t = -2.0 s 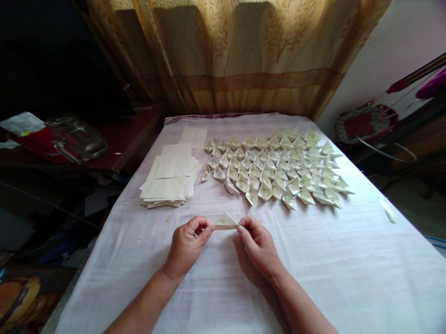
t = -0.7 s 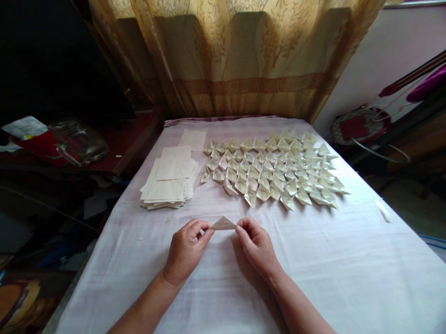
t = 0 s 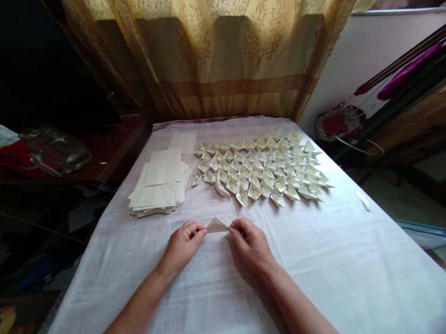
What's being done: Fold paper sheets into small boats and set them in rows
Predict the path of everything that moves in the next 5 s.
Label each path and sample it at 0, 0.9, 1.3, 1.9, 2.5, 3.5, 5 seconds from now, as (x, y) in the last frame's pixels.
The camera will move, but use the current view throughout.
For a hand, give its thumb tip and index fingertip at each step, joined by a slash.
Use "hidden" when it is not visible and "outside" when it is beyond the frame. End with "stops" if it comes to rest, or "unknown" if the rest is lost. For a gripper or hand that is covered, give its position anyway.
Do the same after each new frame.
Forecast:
right hand: (233, 228)/(232, 234) (227, 229)/(225, 233) (226, 230)/(227, 235) (228, 231)/(226, 234) (230, 230)/(228, 233) (229, 229)/(226, 234) (225, 225)/(225, 227)

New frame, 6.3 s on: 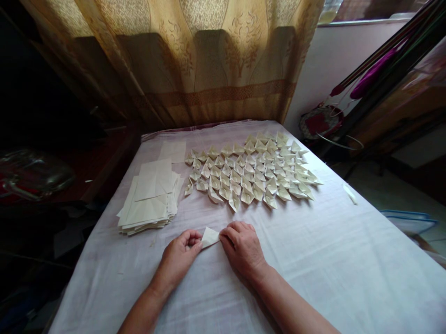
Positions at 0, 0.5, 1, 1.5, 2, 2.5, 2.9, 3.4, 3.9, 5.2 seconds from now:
left hand: (202, 243)/(202, 240) (201, 236)/(197, 236) (201, 238)/(196, 236) (202, 238)/(200, 236) (198, 239)/(199, 238) (199, 242)/(200, 236) (200, 244)/(201, 241) (201, 245)/(200, 242) (199, 242)/(197, 241) (196, 251)/(199, 243)

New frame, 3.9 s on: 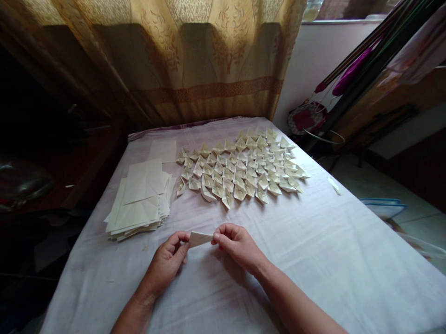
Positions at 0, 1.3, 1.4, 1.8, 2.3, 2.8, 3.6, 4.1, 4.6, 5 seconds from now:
left hand: (193, 243)/(191, 241) (191, 252)/(193, 243) (192, 251)/(193, 243) (192, 251)/(195, 241) (191, 244)/(195, 238) (191, 247)/(197, 235) (190, 249)/(195, 235) (190, 246)/(195, 236) (189, 239)/(194, 233) (191, 238)/(198, 235)
right hand: (212, 236)/(214, 242) (218, 235)/(218, 243) (218, 234)/(219, 244) (218, 232)/(218, 242) (215, 237)/(211, 236) (216, 235)/(213, 240) (212, 239)/(212, 240) (209, 236)/(208, 238) (209, 235)/(205, 233) (200, 241)/(192, 240)

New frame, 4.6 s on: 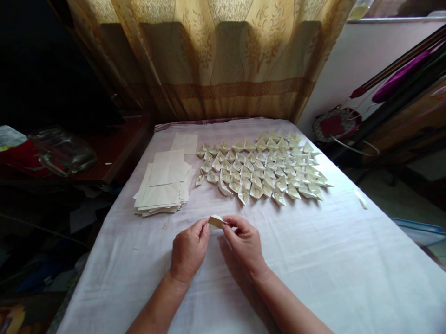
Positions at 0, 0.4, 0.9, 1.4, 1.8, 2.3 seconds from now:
small folded cream paper: (216, 222) (211, 220) (214, 218) (215, 221) (215, 225) (212, 231)
left hand: (205, 224)/(209, 220) (208, 223)/(212, 223) (208, 220)/(208, 216) (208, 228)/(211, 214) (203, 230)/(210, 216) (199, 234)/(211, 224)
right hand: (225, 223)/(221, 221) (217, 226)/(209, 224) (222, 224)/(218, 215) (223, 225)/(215, 219) (225, 225)/(219, 221) (221, 230)/(217, 232)

